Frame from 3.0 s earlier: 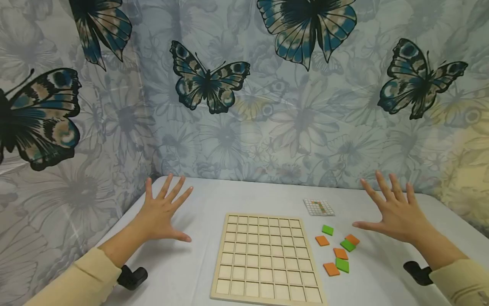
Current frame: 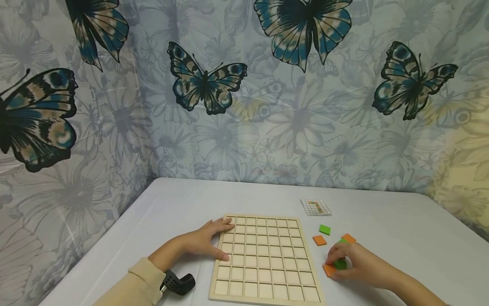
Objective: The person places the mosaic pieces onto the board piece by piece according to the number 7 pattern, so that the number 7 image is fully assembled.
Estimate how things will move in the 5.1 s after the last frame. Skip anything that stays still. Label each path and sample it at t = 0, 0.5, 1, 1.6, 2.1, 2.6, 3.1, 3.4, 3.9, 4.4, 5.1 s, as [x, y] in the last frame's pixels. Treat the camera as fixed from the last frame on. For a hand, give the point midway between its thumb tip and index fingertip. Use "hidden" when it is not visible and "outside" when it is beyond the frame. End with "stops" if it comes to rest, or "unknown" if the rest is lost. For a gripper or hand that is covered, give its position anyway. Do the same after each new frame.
orange square mosaic tile: [329, 270] [326, 262] [312, 251] [293, 240] [274, 232] [260, 228] [252, 226] [250, 225] [250, 227] stops
right hand: [334, 274] [332, 267] [317, 256] [297, 243] [279, 235] [264, 231] [256, 227] [255, 227] [255, 229] [255, 230] [266, 224]

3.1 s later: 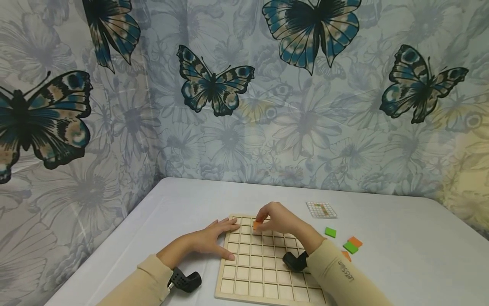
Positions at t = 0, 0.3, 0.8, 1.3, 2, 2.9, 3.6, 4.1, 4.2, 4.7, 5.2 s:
right hand: [262, 228] [260, 227] [261, 230] [260, 231] [271, 224] [315, 232] [346, 253] [359, 261] [360, 264] [358, 271] [358, 272]

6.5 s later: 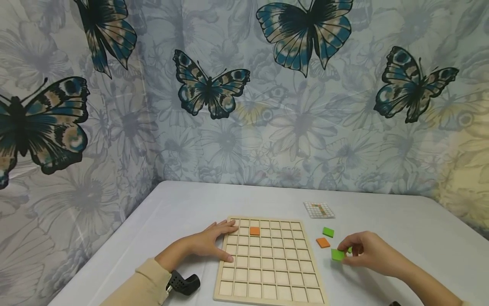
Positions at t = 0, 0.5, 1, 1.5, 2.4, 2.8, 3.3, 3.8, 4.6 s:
green square mosaic tile: [338, 255] [326, 246] [309, 235] [294, 230] [275, 225] [268, 228] [264, 229] stops
right hand: [348, 259] [334, 251] [316, 239] [301, 232] [282, 228] [276, 230] [271, 231] [272, 232] [275, 229]

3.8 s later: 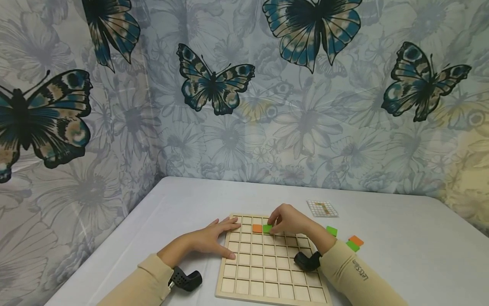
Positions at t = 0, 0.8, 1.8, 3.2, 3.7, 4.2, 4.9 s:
right hand: [276, 231] [278, 228] [302, 235] [346, 252] [350, 255] stops

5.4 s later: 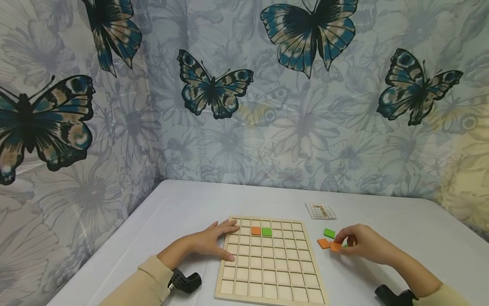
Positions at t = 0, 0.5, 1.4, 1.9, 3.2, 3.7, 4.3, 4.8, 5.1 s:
orange square mosaic tile: [335, 247] [326, 242] [307, 228] [293, 226] [277, 228] [278, 231] stops
right hand: [343, 251] [332, 246] [313, 231] [299, 230] [282, 230] [283, 232] [283, 234] [289, 228] [294, 228]

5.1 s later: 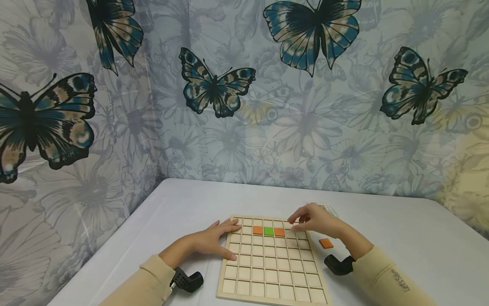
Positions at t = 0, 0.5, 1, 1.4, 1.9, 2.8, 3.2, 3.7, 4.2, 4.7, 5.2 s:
right hand: [297, 228] [314, 233] [325, 236] [335, 241] [353, 247] [363, 252] [362, 253] [362, 254] [362, 255] [361, 252] [357, 246]

